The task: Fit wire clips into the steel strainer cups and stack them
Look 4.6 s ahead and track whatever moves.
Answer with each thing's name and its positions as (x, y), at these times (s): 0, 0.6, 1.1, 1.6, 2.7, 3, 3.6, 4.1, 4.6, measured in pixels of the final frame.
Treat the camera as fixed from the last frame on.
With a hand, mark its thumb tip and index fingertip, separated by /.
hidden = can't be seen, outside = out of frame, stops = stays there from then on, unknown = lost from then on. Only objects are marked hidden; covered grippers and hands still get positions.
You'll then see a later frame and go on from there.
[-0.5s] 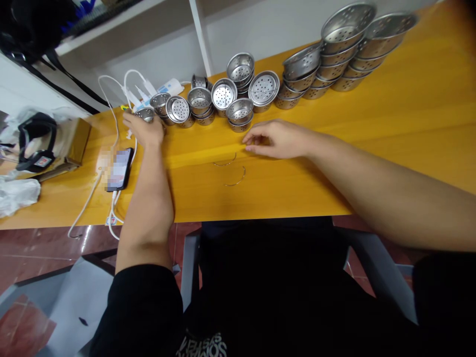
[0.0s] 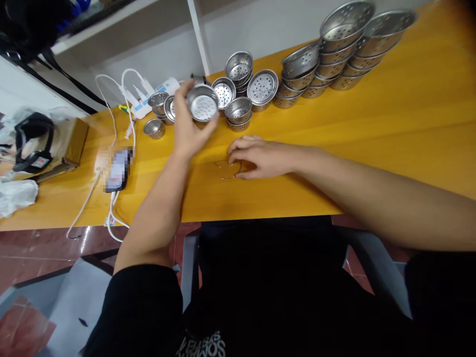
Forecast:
perforated steel strainer cup: (202, 103) (217, 112) (211, 110) (213, 111) (234, 132) (233, 122) (233, 122) (240, 124) (241, 126)
thin curved wire clip: (224, 165) (246, 154) (238, 148) (244, 110) (249, 118) (256, 104) (255, 105) (249, 116) (248, 117)
thin curved wire clip: (236, 176) (249, 162) stops
left hand: (215, 122)/(192, 81) (227, 131)/(211, 92) (224, 128)/(200, 84) (226, 131)/(211, 92) (241, 156)/(237, 118) (229, 145)/(230, 110) (230, 140)/(233, 112) (234, 145)/(241, 114) (236, 148)/(241, 115)
right hand: (236, 178)/(231, 168) (259, 170)/(264, 170) (244, 156)/(246, 142) (247, 116)/(250, 113) (242, 123)/(252, 121) (247, 114)/(249, 109) (244, 108)/(246, 104) (237, 122)/(248, 121) (239, 121)/(248, 122)

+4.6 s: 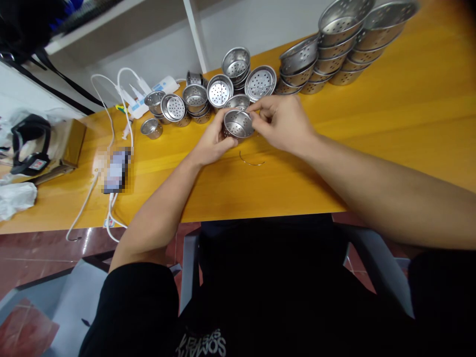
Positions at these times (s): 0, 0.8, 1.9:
left hand: (234, 147)/(238, 113) (250, 144)/(239, 110) (242, 147)/(238, 112)
right hand: (237, 119)/(245, 120) (233, 117)/(240, 117) (236, 137)/(243, 126)

